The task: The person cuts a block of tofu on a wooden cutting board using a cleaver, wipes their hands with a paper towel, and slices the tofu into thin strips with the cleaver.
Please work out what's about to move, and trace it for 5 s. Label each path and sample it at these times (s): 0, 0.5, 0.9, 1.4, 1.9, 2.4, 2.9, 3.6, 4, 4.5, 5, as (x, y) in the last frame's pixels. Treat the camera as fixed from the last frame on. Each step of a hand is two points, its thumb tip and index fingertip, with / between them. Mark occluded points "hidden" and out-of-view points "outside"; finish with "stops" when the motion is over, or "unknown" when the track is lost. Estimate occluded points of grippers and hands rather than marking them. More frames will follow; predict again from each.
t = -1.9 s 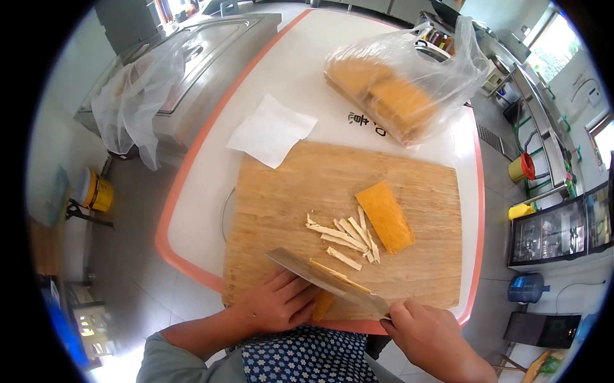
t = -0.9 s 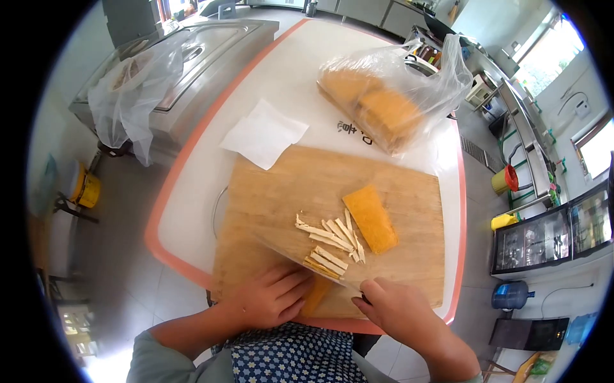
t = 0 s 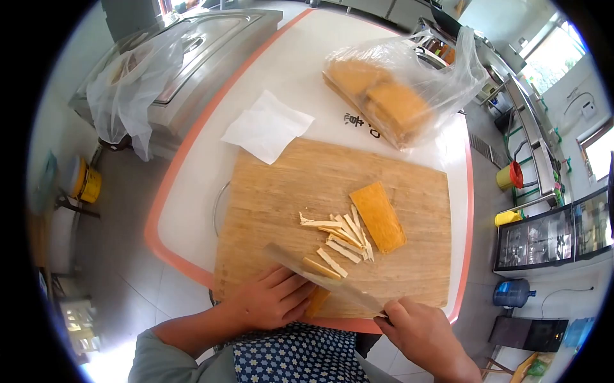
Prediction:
steel cleaver with black handle: (329, 281) (332, 281) (315, 265) (332, 276) (331, 280) (312, 264) (330, 278) (322, 283) (297, 263) (310, 278) (326, 284)
right hand: (378, 324)/(391, 316) (379, 320)/(395, 313) (354, 298)/(371, 294) (368, 315)/(386, 309) (378, 324)/(395, 317) (355, 301)/(372, 294) (371, 316)/(387, 309) (375, 325)/(387, 319) (347, 299)/(362, 292) (363, 322)/(377, 315) (375, 322)/(390, 314)

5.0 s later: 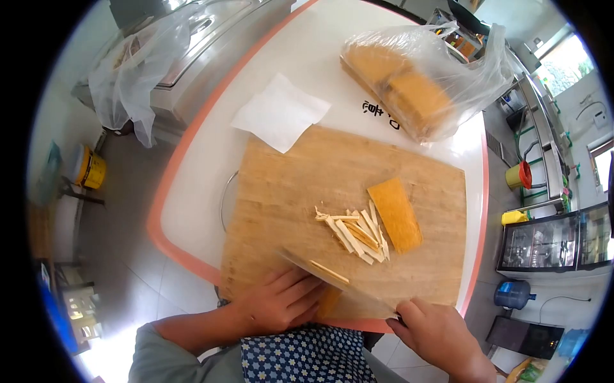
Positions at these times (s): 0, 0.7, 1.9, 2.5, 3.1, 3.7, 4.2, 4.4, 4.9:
steel cleaver with black handle: (341, 284) (343, 282) (336, 236) (322, 285) (312, 267) (335, 260) (321, 274) (303, 265) (327, 284)
orange-brown tofu block: (329, 301) (328, 294) (326, 292) (325, 305) (329, 297) (326, 288) (328, 294) (329, 291) (323, 299)
right hand: (388, 325)/(404, 318) (380, 320)/(396, 313) (374, 295)/(391, 292) (374, 332)/(392, 327) (358, 304)/(373, 298) (383, 310)/(399, 303) (373, 312)/(387, 304) (356, 297)/(371, 289) (377, 332)/(393, 326)

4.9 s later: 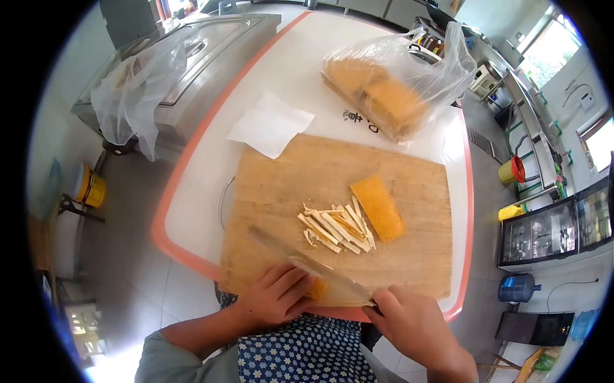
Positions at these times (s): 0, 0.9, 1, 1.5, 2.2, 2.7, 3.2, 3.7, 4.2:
steel cleaver with black handle: (315, 267) (322, 276) (313, 270) (320, 226) (321, 276) (308, 245) (308, 270) (304, 265) (324, 263)
right hand: (366, 313)/(380, 305) (378, 315)/(386, 309) (370, 311)/(381, 304) (365, 282)/(379, 274) (377, 312)/(388, 307) (346, 282)/(361, 278) (361, 311)/(374, 303) (353, 298)/(368, 290) (360, 294)/(376, 286)

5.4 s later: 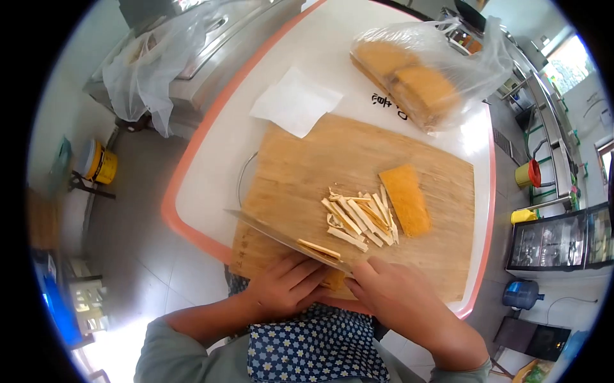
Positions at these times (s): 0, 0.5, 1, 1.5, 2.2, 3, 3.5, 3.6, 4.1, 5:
steel cleaver with black handle: (293, 245) (334, 262) (331, 268) (296, 246) (314, 262) (293, 249) (326, 265) (316, 264) (324, 269) (330, 244)
orange-brown tofu block: (331, 278) (331, 275) (330, 282) (329, 276) (326, 278) (326, 279) (323, 276) (323, 278) (317, 286) (325, 284)
left hand: (321, 293)/(325, 269) (318, 289)/(321, 271) (317, 290)/(320, 272) (317, 287)/(318, 268) (313, 285)/(313, 270) (312, 286)/(313, 269) (308, 287)/(310, 269) (308, 286)/(310, 269) (300, 282)/(305, 275) (306, 301)/(316, 294)
right hand: (353, 286)/(369, 279) (375, 302)/(391, 294) (383, 309)/(398, 302) (356, 284)/(368, 277) (369, 307)/(384, 301) (353, 291)/(369, 285) (375, 305)/(390, 297) (371, 309)/(386, 301) (383, 311)/(394, 305) (388, 300)/(391, 283)

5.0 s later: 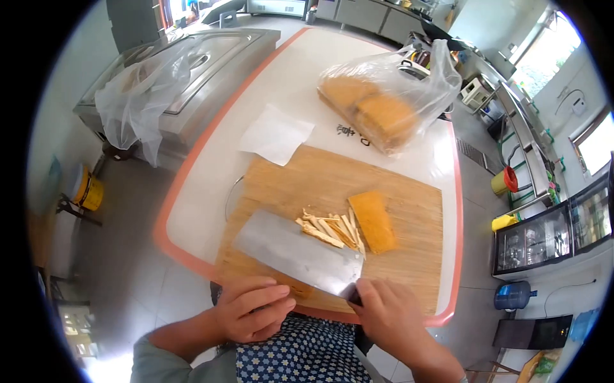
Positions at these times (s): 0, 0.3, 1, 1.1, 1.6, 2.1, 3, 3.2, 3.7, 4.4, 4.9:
steel cleaver with black handle: (302, 257) (320, 274) (377, 253) (377, 244) (329, 269) (285, 281) (295, 282) (284, 274) (311, 280) (297, 276) (315, 277)
left hand: (284, 306)/(291, 297) (315, 268)/(319, 254) (264, 263)/(267, 249) (278, 276)/(279, 265) (286, 303)/(297, 291) (278, 306)/(289, 297) (280, 306)/(294, 293) (281, 305)/(296, 291) stops
right hand: (359, 304)/(359, 288) (357, 311)/(353, 298) (386, 312)/(400, 296) (399, 307)/(413, 292) (368, 317)/(381, 302) (338, 323)/(348, 313) (350, 314)/(358, 302) (337, 308)/(346, 298) (351, 307)/(363, 297) (346, 308)/(355, 298) (356, 308)/(367, 298)

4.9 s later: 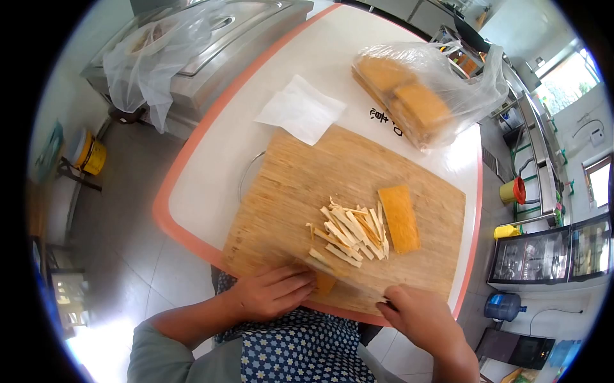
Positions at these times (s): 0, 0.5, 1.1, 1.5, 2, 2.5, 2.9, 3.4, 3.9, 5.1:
steel cleaver with black handle: (336, 274) (312, 280) (330, 286) (290, 265) (313, 276) (315, 283) (306, 274) (327, 273) (314, 282) (305, 273)
orange-brown tofu block: (322, 282) hidden hidden hidden hidden hidden hidden (317, 282) hidden (315, 291)
right hand: (376, 311)/(389, 302) (368, 323)/(380, 313) (385, 322)/(396, 315) (353, 307)/(368, 298) (374, 319)/(385, 309) (372, 323)/(386, 315) (362, 309)/(375, 300) (370, 308)/(382, 297) (370, 324)/(382, 314) (365, 317)/(379, 308)

